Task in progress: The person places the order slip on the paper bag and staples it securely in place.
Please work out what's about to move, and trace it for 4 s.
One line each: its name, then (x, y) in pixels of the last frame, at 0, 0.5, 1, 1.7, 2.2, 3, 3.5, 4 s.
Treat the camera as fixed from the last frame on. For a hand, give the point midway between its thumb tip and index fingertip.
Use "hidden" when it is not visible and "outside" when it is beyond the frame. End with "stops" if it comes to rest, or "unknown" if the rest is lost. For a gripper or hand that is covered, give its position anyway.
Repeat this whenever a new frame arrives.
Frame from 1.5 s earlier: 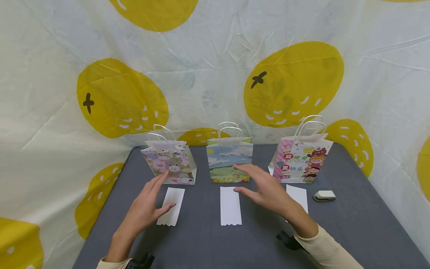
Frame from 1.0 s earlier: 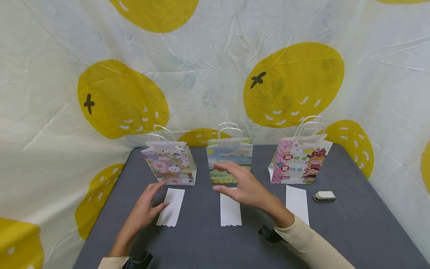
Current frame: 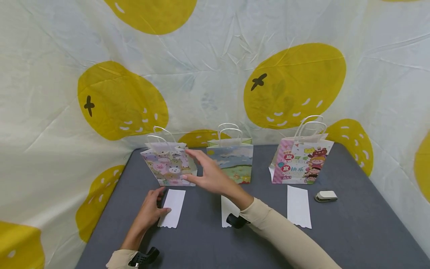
white paper order slip: (173, 208) (173, 208) (172, 206) (167, 174) (166, 171) (169, 162) stops
left hand: (170, 199) (170, 202) (171, 204) (166, 170) (166, 166) (159, 151) (164, 155) (165, 154)
right hand: (187, 163) (188, 151) (185, 146) (177, 149) stops

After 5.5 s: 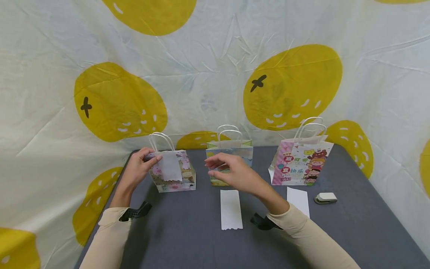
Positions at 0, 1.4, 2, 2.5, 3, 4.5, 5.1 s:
small white stapler: (326, 198) (326, 198) (326, 198) (325, 197) (326, 197) (292, 173) (272, 168)
right hand: (211, 170) (312, 179) (326, 185) (328, 196) (329, 199) (296, 174) (276, 169)

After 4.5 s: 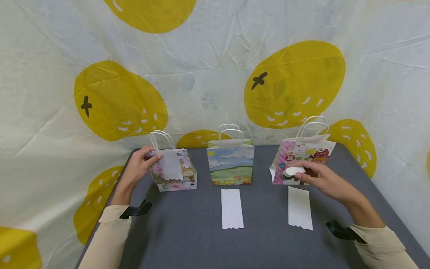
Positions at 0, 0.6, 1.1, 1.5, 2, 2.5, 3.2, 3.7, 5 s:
small white stapler: (294, 173) (273, 168) (252, 165) (232, 160) (204, 150) (192, 139) (180, 133) (168, 141) (165, 147)
right hand: (298, 174) (278, 168) (256, 162) (234, 156) (206, 146) (193, 135) (181, 129) (170, 137) (163, 142)

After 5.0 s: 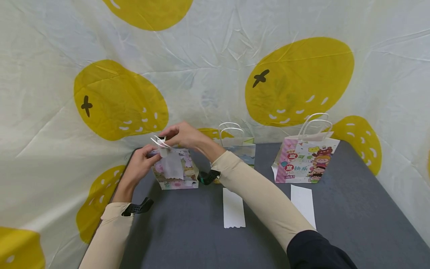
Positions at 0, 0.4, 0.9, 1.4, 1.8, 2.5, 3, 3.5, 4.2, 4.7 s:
right hand: (163, 142) (163, 143) (163, 143) (165, 139) (167, 142) (175, 149) (175, 147) (170, 151) stops

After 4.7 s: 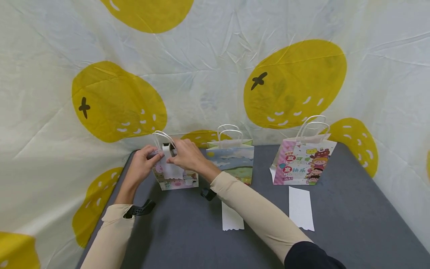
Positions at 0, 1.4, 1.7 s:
small white stapler: (168, 152) (173, 140) (174, 136)
right hand: (171, 155) (178, 142) (178, 137)

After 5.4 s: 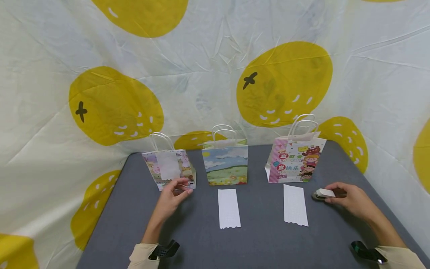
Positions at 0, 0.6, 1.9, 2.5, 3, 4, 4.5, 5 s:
white paper order slip: (229, 208) (229, 208) (229, 208) (229, 205) (225, 190) (226, 166) (224, 161) (225, 159)
left hand: (194, 186) (210, 190) (226, 193) (226, 192) (223, 179) (223, 156) (221, 153) (217, 145)
right hand: (330, 197) (323, 193) (262, 157) (247, 146) (240, 146) (232, 148) stops

